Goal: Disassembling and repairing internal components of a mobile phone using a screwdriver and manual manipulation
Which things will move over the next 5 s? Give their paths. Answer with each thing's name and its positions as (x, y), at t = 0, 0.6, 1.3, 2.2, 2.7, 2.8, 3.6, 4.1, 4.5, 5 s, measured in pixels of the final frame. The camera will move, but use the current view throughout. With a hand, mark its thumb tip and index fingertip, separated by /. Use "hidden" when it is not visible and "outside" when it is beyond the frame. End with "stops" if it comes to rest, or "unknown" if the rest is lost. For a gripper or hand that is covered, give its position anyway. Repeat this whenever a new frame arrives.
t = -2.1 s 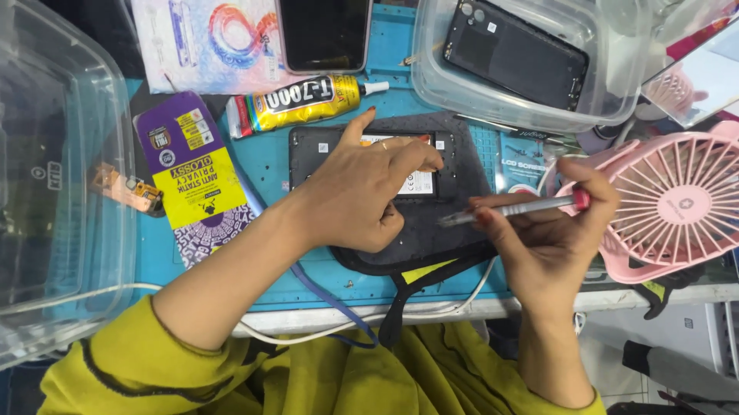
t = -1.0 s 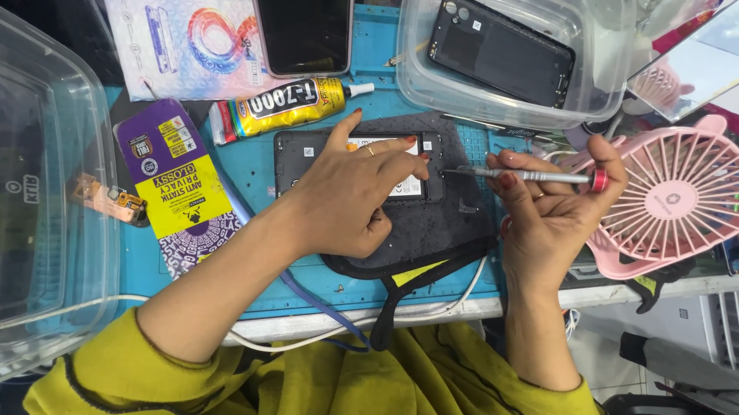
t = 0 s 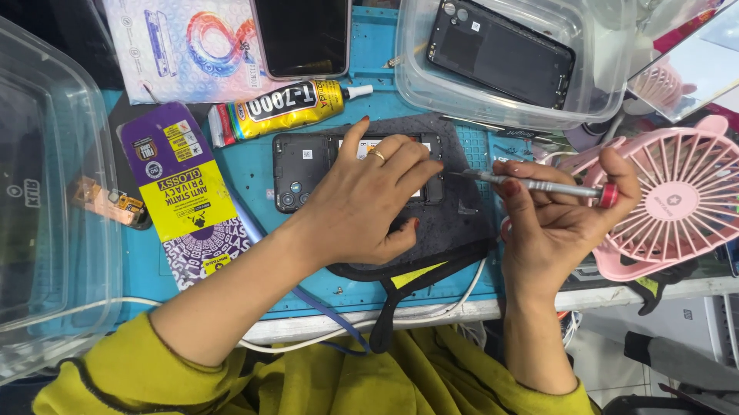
silver screwdriver with red cap: (537, 184) (526, 187) (494, 143) (495, 151) (504, 149) (507, 155) (472, 217) (527, 196) stops
left hand: (418, 221)/(436, 170) (415, 223)/(437, 173) (410, 224)/(436, 172) (403, 222)/(435, 174) (398, 220)/(442, 147) (396, 217)/(440, 138) (384, 204)/(433, 126) (387, 205)/(435, 152) stops
right hand: (509, 177)/(601, 158) (494, 179)/(585, 157) (455, 156)/(505, 104) (470, 162)/(511, 119) (466, 161)/(523, 119) (474, 169)/(541, 117) (452, 228)/(517, 191) (525, 190)/(585, 173) (518, 189)/(578, 169) (518, 191)/(579, 170)

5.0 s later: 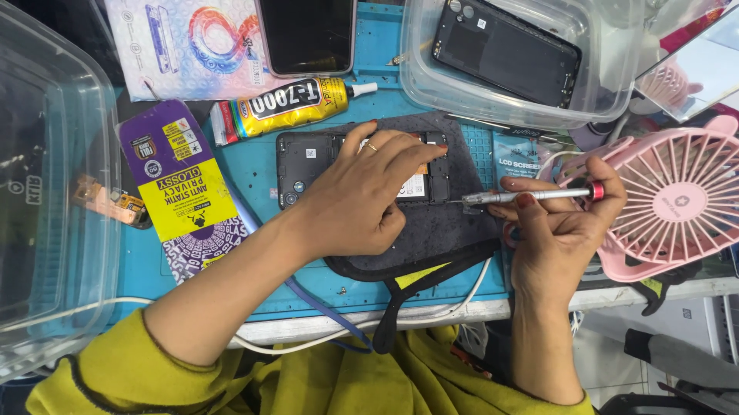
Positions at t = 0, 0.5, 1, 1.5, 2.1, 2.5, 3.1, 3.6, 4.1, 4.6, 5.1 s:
silver screwdriver with red cap: (531, 196) (535, 199) (504, 197) (505, 190) (509, 185) (502, 192) (522, 205) (636, 75) (573, 79) (625, 76) outside
left hand: (393, 205)/(442, 152) (393, 206)/(442, 155) (392, 211)/(440, 156) (393, 212)/(439, 158) (394, 211)/(439, 159) (392, 211)/(439, 160) (397, 211)/(442, 160) (395, 212)/(441, 161) (395, 211)/(441, 161) (395, 212)/(442, 163) (411, 179)/(459, 129)
right hand: (525, 191)/(587, 170) (528, 193)/(597, 178) (483, 205)/(478, 181) (463, 202)/(509, 171) (466, 200)/(509, 170) (479, 204)/(494, 169) (489, 210)/(564, 187) (633, 87)/(669, 40) (568, 81)/(605, 53) (614, 59)/(638, 68) outside

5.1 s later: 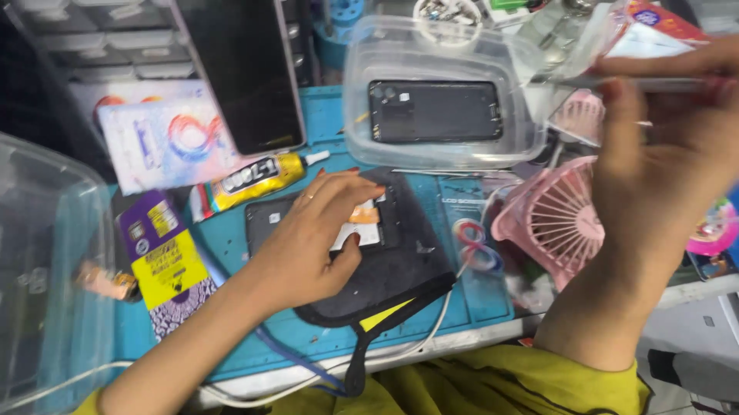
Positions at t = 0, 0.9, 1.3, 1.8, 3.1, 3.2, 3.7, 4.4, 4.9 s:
silver screwdriver with red cap: (641, 84) (412, 189) (422, 192) (418, 197) (423, 191) (428, 190) (393, 228) (337, 265) hidden
opened phone with exposed battery: (323, 225) (323, 225) (323, 225) (323, 225) (332, 229) (334, 229) (380, 226) stops
left hand: (353, 235)/(382, 191) (321, 223)/(325, 198) (321, 215)/(322, 216) (292, 198)/(312, 199) (280, 294)/(277, 202) (281, 288)/(279, 204) (329, 296)/(326, 203) (319, 305)/(326, 204) (317, 308)/(327, 204)
right hand: (612, 81)/(642, 75) (426, 182)/(465, 175) (439, 185)/(468, 178) (445, 203)/(475, 200) (441, 189)/(478, 190) (449, 189)/(486, 189) (402, 223)/(432, 205) (348, 267)/(340, 246) (314, 288)/(286, 276)

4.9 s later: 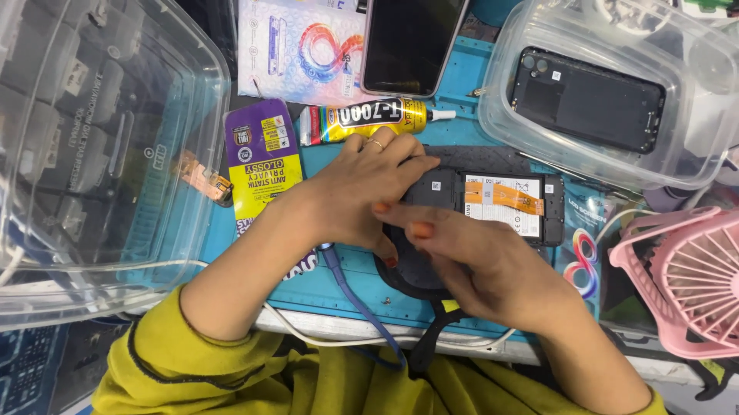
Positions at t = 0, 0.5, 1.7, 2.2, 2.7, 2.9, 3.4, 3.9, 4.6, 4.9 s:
silver screwdriver with red cap: hidden hidden (506, 242) (664, 268) outside outside (655, 107) (679, 119) outside outside
opened phone with exposed battery: (483, 204) (481, 205) (474, 190) (474, 202) stops
black phone back cover: (587, 99) (587, 99) (587, 99) (587, 99) (583, 55) (588, 65) (585, 50) (596, 64) (593, 88) (604, 84)
small clear plastic container: (607, 90) (607, 90) (607, 90) (622, 87) (594, 57) (602, 70) (605, 68) (624, 58) (611, 62) (629, 60)
left hand: (391, 267)/(436, 162) (389, 264)/(435, 166) (402, 212)/(432, 157) (525, 62)/(480, 53) (464, 78)/(455, 22) (465, 85)/(463, 25) (471, 96)/(462, 53) (472, 119)/(565, 36) (512, 94)/(500, 58) (488, 90)/(509, 56)
right hand: (426, 249)/(418, 229) (430, 249)/(423, 225) (480, 258)/(502, 257) (604, 259)/outside outside outside (653, 139)/(638, 153) (696, 134)/(683, 140) outside outside

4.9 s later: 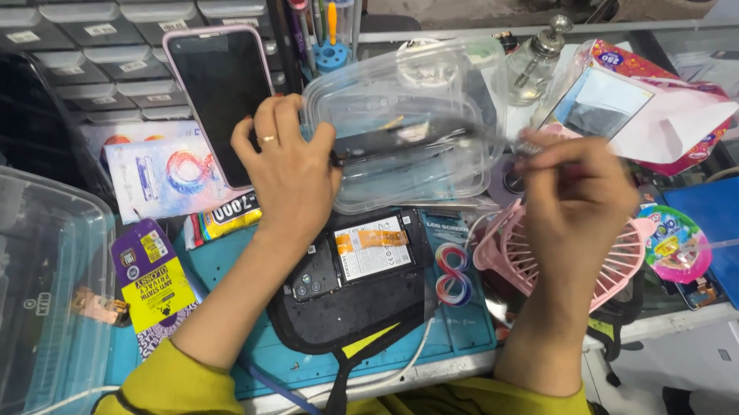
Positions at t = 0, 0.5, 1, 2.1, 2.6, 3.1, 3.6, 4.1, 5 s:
silver screwdriver with red cap: (529, 148) (485, 145) (454, 155) (499, 149) (471, 159) (470, 160) (470, 159) (470, 174) (471, 188)
black phone back cover: (400, 141) (395, 110) (398, 114) (374, 131) (398, 141) stops
small clear plastic container: (404, 122) (402, 126) (400, 127) (386, 117) (390, 131) stops
left hand: (327, 166)/(320, 142) (334, 162)/(311, 142) (335, 165)/(310, 142) (331, 138)/(304, 143) (372, 179)/(378, 150) (383, 172)/(383, 167) (373, 169)/(378, 168) (381, 163)/(372, 177) (345, 279)/(337, 274)
right hand: (551, 159)/(543, 163) (514, 165)/(496, 150) (486, 167)/(469, 159) (535, 140)/(550, 140) (520, 141)/(519, 134) (522, 138)/(521, 134) (520, 139)/(520, 135) (468, 167)/(517, 143) (461, 179)/(500, 156)

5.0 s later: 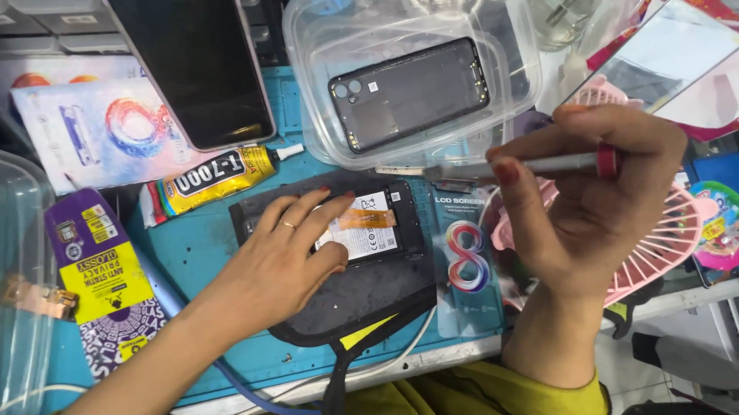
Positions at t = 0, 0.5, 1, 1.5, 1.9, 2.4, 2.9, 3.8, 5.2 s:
silver screwdriver with red cap: (525, 167) (523, 183) (445, 225) (441, 224) (539, 211) (502, 275) (497, 271) (426, 252) (442, 258)
left hand: (342, 261)/(333, 255) (342, 262)/(338, 252) (342, 259)/(338, 251) (342, 259)/(338, 251) (342, 258)/(333, 254) (344, 259)/(336, 252) (343, 258)/(334, 252) (342, 255)/(330, 253) (294, 244)/(292, 239)
right hand: (509, 152)/(578, 124) (497, 167)/(582, 142) (422, 233)/(439, 211) (419, 230)/(437, 207) (531, 211)/(597, 193) (517, 275)/(570, 286) (505, 271)/(558, 279) (435, 271)/(420, 251) (424, 263)/(425, 232)

